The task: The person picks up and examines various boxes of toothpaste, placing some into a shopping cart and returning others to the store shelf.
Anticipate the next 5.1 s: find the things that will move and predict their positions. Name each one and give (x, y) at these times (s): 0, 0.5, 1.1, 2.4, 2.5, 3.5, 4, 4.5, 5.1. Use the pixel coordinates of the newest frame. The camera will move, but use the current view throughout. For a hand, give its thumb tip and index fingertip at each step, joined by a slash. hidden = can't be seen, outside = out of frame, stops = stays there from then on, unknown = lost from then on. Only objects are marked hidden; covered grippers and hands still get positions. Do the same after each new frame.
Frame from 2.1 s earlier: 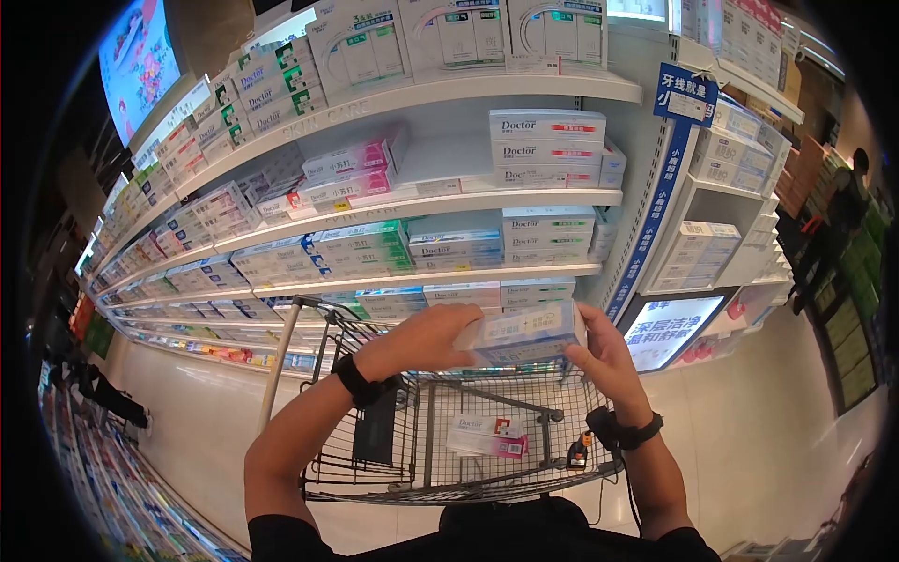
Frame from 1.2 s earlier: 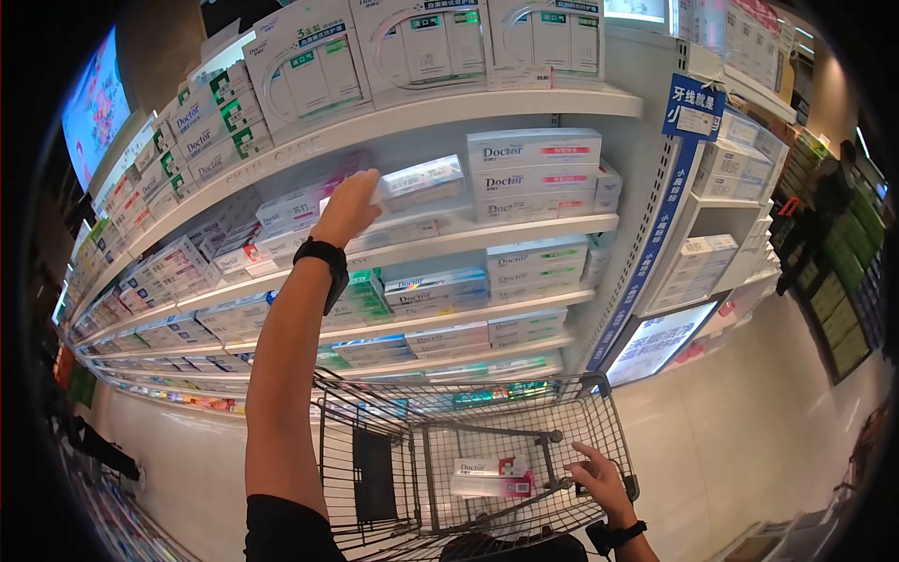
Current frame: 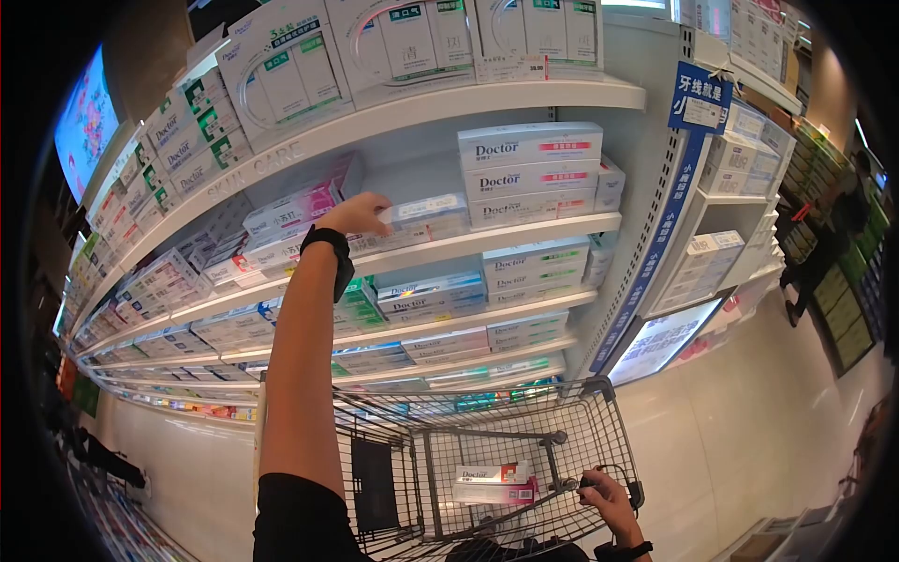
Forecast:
white and blue toothpaste box: (420, 218) (395, 235) stops
wire shopping cart: (471, 466) (471, 466) (471, 466) (471, 466) (471, 466) (448, 486) (432, 494) (422, 485) (414, 478)
left hand: (384, 233)/(389, 213) (354, 199)/(354, 188) (314, 237)/(319, 229) (316, 286)/(311, 258) (339, 347)/(334, 317) (407, 561)/(393, 548) outside/(379, 552) outside/(375, 559) (374, 561)/(365, 556)
right hand: (586, 488)/(587, 475) (576, 491)/(576, 480) (560, 492)/(561, 475) (568, 500)/(568, 483) (580, 498)/(579, 481) (568, 518)/(571, 512) (553, 526)/(557, 524) (550, 533)/(553, 532) (536, 538)/(540, 537)

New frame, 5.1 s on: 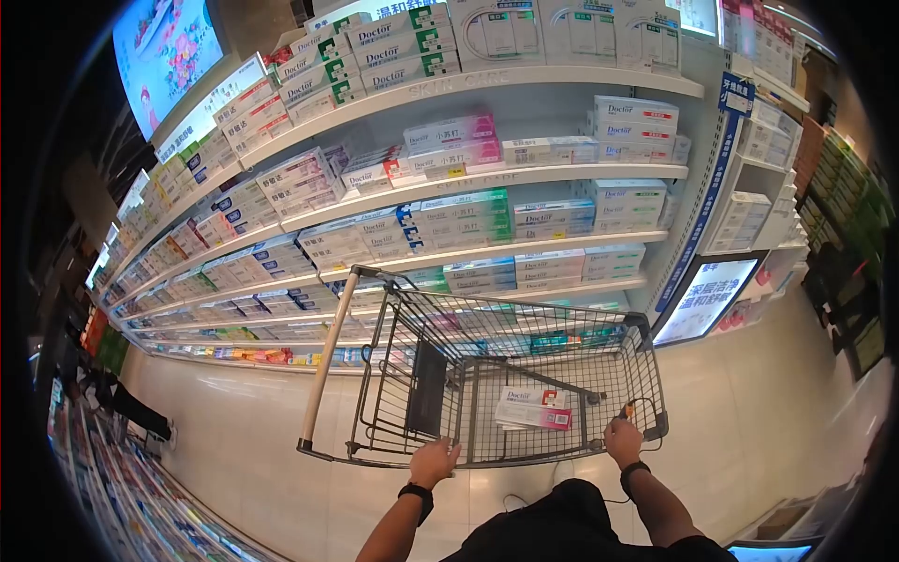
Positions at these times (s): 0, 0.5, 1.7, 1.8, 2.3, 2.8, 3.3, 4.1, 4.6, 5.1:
pink and white toothpaste box: (534, 416) (534, 416) (534, 416) (534, 416) (527, 404) (525, 406) (523, 356) (577, 364) (539, 306) (536, 291)
left hand: (459, 448)/(447, 447) (456, 446)/(444, 445) (454, 439)/(448, 437) (456, 443)/(450, 436) (492, 402)/(485, 408) (498, 402)/(491, 416) (514, 353)/(503, 337) (537, 383)/(541, 349) (535, 353)/(513, 338) (511, 316)/(496, 267)
right hand: (609, 427)/(611, 429) (607, 424)/(610, 427) (597, 415)/(600, 412) (593, 409)/(597, 403) (557, 405)/(572, 399) (547, 403)/(550, 400) (549, 357)/(537, 373) (542, 358)/(522, 359) (550, 323)/(538, 321) (560, 326)/(558, 311)

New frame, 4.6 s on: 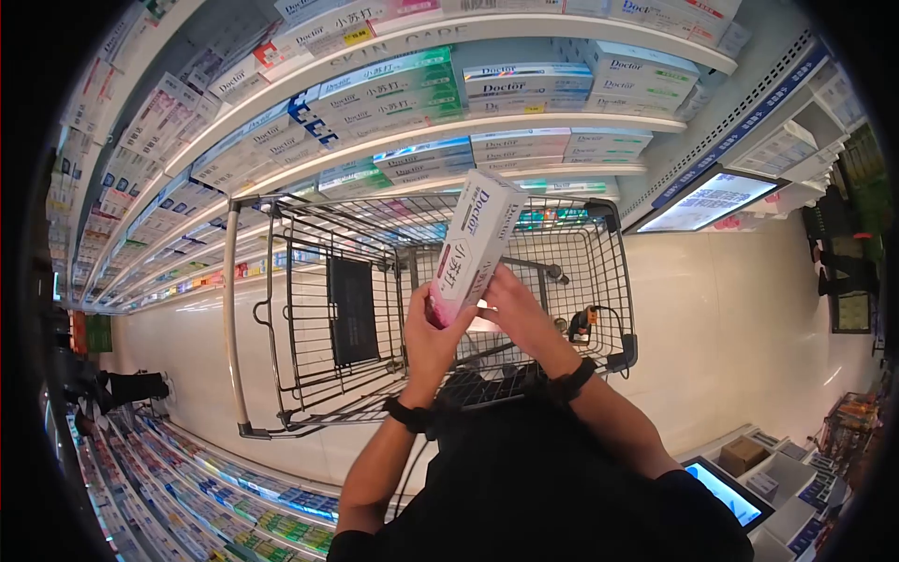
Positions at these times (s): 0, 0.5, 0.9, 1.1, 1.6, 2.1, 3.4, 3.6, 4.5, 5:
pink and white toothpaste box: (473, 247) (456, 252) (432, 238) (385, 185) (244, 21) (298, 16) (344, 19) (338, 22) (350, 19) (351, 20)
left hand: (471, 311)/(440, 283) (419, 289)/(378, 220) (382, 274)/(382, 222) (330, 226)/(322, 188) (205, 75)/(195, 53) (253, 52)/(247, 34) (290, 49)/(276, 35) (287, 50)/(274, 49) (292, 49)/(286, 36) (293, 49)/(285, 38)
right hand: (488, 282)/(474, 263) (503, 291)/(504, 255) (489, 260)/(487, 225) (449, 198)/(419, 140) (485, 291)/(491, 254) (500, 350)/(511, 329) (506, 357)/(516, 341) (507, 360)/(517, 343) stops

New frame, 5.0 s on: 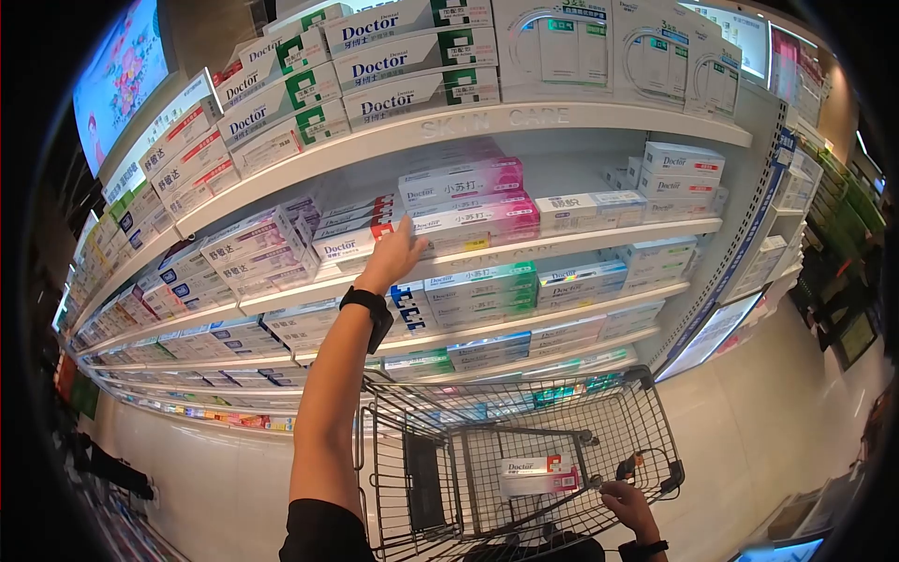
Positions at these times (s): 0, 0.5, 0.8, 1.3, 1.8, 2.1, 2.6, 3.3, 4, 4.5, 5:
pink and white toothpaste box: (539, 483) (539, 483) (539, 483) (539, 483) (539, 483) (539, 483) (537, 487) (541, 489) (529, 438) (491, 435) (497, 413)
left hand: (424, 240)/(409, 224) (418, 250)/(406, 246) (417, 256)/(404, 250) (408, 253)/(400, 235) (510, 437)/(515, 423) (506, 471)/(499, 451) (509, 490)/(497, 487) (513, 502)/(505, 503) (484, 430)/(484, 415) (465, 439)/(495, 426) (473, 436)/(473, 397)
right hand: (603, 498)/(605, 485) (605, 498)/(606, 486) (605, 500)/(607, 490) (599, 499)/(602, 488) (595, 480)/(594, 471) (588, 462)/(589, 449) (569, 485)/(571, 479) (567, 493)/(573, 495) (571, 468)/(575, 438) (536, 498)/(535, 455) (550, 464)/(544, 432)

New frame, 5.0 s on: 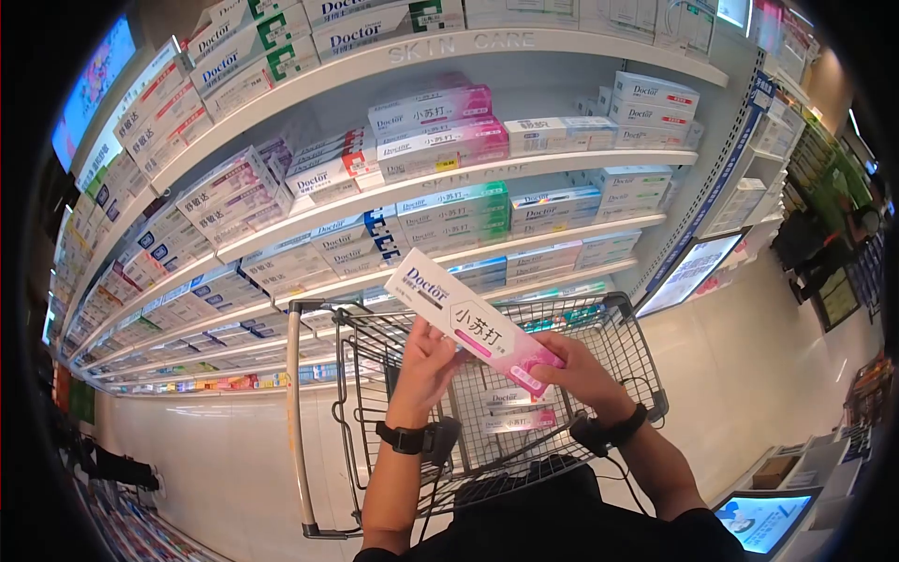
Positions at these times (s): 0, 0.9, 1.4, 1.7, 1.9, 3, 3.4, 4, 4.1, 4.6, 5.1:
pink and white toothpaste box: (473, 322) (432, 117) (436, 130) stops
pink and white toothpaste box: (518, 420) (518, 420) (518, 420) (518, 420) (518, 420) (518, 420) (518, 420) (522, 418) (522, 420) (524, 416) (518, 312)
left hand: (450, 344)/(448, 308) (384, 146)/(369, 128) (385, 164)/(366, 121) (386, 161)/(370, 122) (385, 161)/(372, 122) (400, 189)/(384, 145) (494, 419)/(495, 410) (507, 426)/(511, 416) (506, 429)/(509, 416) (506, 430)/(508, 416) (485, 331)/(496, 289)
right hand: (530, 374)/(523, 344) (490, 109)/(489, 85) (494, 132)/(479, 96) (498, 134)/(482, 96) (501, 134)/(484, 98) (542, 139)/(545, 81) (609, 361)/(609, 328) (618, 396)/(616, 374) (618, 396)/(616, 375) (606, 395)/(603, 372) (565, 330)/(563, 296)

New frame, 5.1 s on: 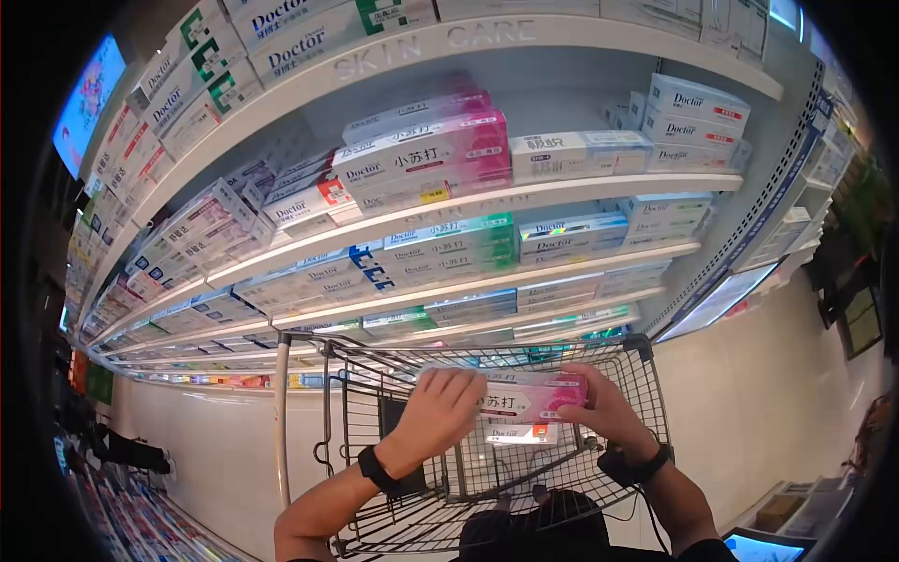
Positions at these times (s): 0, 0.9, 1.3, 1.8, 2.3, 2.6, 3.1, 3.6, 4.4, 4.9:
pink and white toothpaste box: (503, 395) (414, 134) (410, 120) stops
left hand: (466, 408)/(478, 368) (340, 176)/(325, 145) (344, 157)/(336, 135) (353, 167)/(345, 145) stops
right hand: (560, 412)/(565, 368) (486, 126)/(499, 98) (476, 103)/(486, 92) (482, 123)/(486, 94) (494, 136)/(486, 101) (495, 136)/(488, 105) stops

